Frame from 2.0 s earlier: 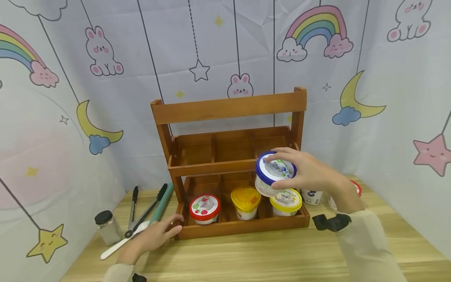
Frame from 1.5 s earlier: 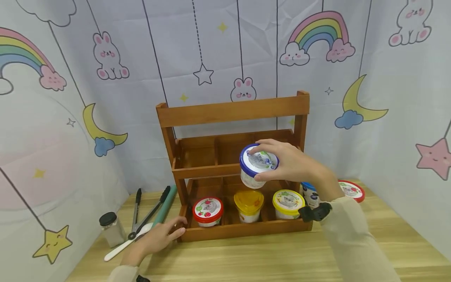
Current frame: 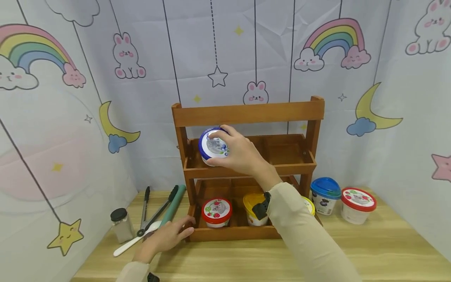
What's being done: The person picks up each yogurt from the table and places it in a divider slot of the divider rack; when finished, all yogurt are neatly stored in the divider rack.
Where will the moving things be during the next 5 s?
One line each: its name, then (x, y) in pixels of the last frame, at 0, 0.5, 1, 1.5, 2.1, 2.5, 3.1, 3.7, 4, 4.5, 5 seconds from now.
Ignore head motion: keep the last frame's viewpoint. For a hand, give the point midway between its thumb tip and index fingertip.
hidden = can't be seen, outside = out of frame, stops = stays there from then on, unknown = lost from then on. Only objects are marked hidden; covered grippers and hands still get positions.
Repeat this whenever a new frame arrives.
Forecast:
right hand: (205, 149) (203, 152) (202, 153) (204, 155) (214, 156) (228, 156) (262, 156) (281, 168) (287, 170) (295, 172) (301, 172)

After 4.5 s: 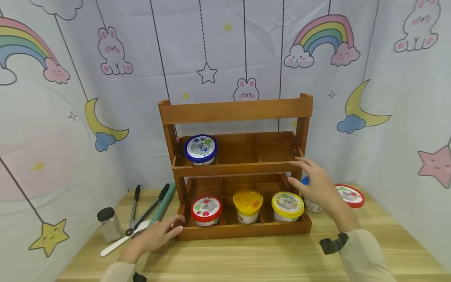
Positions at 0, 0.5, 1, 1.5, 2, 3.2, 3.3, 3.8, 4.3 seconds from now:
yogurt cup with light blue domed lid: (310, 197) (310, 197) (310, 197) (310, 197) (312, 187) stops
right hand: (284, 170) (290, 170) (295, 169) (303, 173) (306, 182) (308, 191) stops

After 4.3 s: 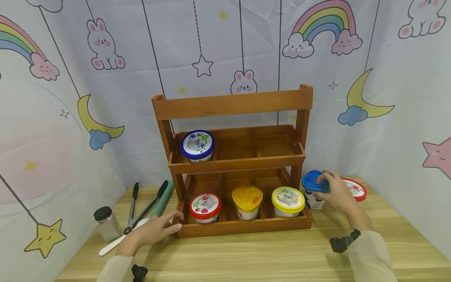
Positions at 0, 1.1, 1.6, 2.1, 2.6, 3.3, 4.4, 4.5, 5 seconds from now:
yogurt cup with light blue domed lid: (315, 187) (317, 180) (318, 175) (318, 171) (316, 167) (302, 161) (279, 149) (277, 148) (261, 143)
right hand: (309, 187) (312, 180) (313, 176) (313, 173) (311, 170) (297, 165) (277, 151) (274, 150) (259, 146)

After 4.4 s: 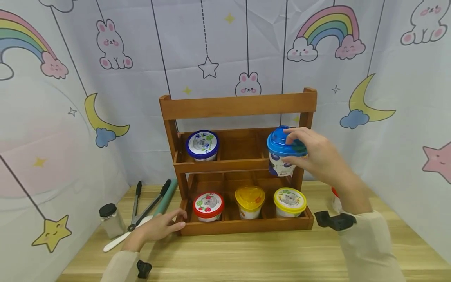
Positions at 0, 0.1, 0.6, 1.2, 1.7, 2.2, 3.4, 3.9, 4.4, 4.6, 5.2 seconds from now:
yogurt cup with light blue domed lid: (284, 150) (282, 149) (267, 144) (254, 138) (251, 137) (248, 138) (245, 141) stops
right hand: (281, 152) (278, 151) (264, 147) (251, 144) (247, 144) (245, 148) (239, 149) (241, 149) (245, 148) (248, 148) (262, 151)

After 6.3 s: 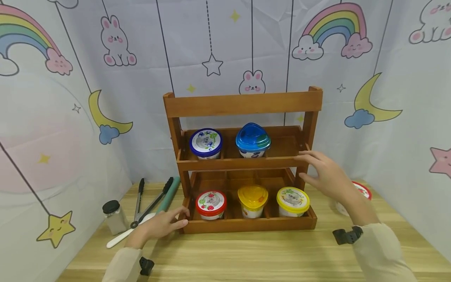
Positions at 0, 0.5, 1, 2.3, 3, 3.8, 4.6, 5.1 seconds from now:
yogurt cup with red rimmed lid: (359, 193) (359, 193) (359, 193) (349, 196) (350, 194) (350, 195) (342, 195) (336, 193)
right hand: (291, 166) (304, 174) (312, 178) (331, 191) (336, 195) (340, 199) (336, 200) (333, 198)

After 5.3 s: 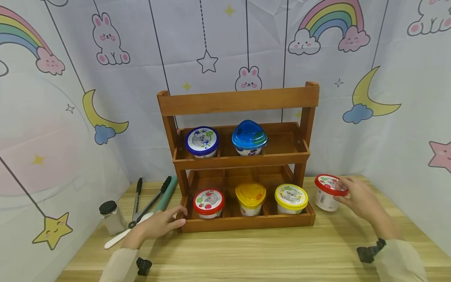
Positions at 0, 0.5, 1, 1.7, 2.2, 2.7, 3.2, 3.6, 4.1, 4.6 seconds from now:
yogurt cup with red rimmed lid: (330, 191) (328, 183) (328, 174) (330, 164) (333, 154) (324, 143) (308, 136) (297, 133) (289, 133) (285, 138)
right hand: (329, 193) (329, 188) (331, 182) (333, 174) (338, 166) (328, 156) (312, 148) (300, 144) (291, 142) (285, 146)

